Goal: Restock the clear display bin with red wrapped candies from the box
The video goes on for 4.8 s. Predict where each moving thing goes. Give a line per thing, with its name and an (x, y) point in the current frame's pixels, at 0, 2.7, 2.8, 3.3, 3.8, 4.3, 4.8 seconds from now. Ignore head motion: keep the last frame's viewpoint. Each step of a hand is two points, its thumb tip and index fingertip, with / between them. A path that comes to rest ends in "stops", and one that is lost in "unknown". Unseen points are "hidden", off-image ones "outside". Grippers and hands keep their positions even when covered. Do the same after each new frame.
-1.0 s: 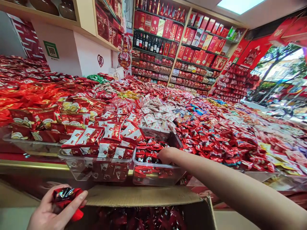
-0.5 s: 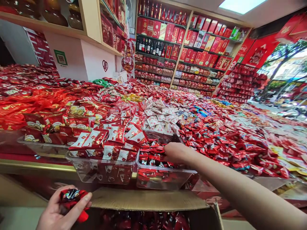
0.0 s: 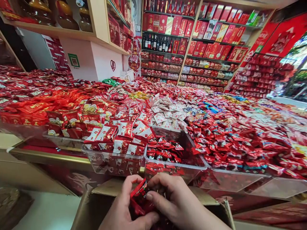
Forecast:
bunch of red and black wrapped candies: (141, 198) hidden (100, 186) stops
right hand: (147, 198)/(147, 196) (177, 167)/(173, 163) (175, 169)/(171, 161) (172, 171)/(169, 165) (171, 164)/(169, 164) (176, 168)/(171, 159) (175, 169)/(175, 165)

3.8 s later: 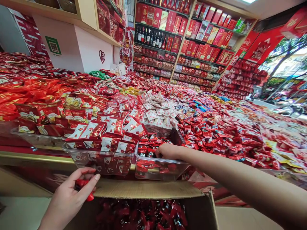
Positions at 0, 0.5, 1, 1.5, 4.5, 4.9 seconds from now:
bunch of red and black wrapped candies: (85, 188) (84, 188) (83, 188) (82, 190) hidden (141, 208)
right hand: (162, 162)/(160, 162) (166, 165)/(162, 156) (165, 166)/(166, 163) (164, 167)/(164, 168) (173, 155)/(172, 159) (155, 192)/(154, 196)

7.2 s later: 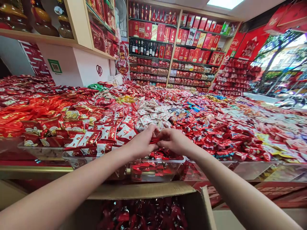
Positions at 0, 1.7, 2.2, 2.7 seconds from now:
left hand: (158, 146)/(160, 136) (156, 164)/(156, 160) unknown
right hand: (160, 145)/(157, 142) (152, 173)/(151, 169) (176, 194)/(167, 200) outside

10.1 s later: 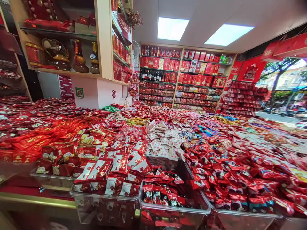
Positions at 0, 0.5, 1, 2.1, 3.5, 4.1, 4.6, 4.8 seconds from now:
small bunch of red and black wrapped candies: hidden hidden outside outside outside (156, 217) (172, 180) (171, 177)

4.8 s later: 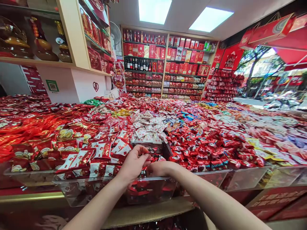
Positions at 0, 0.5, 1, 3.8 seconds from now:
small bunch of red and black wrapped candies: (148, 157) (148, 158) (153, 149) hidden
left hand: (150, 153)/(148, 152) (150, 154)/(149, 156) (151, 151)/(151, 152) (161, 182)/(158, 184)
right hand: (152, 180)/(150, 181) (154, 178)/(154, 181) (156, 161)/(151, 153) (157, 193)/(152, 187)

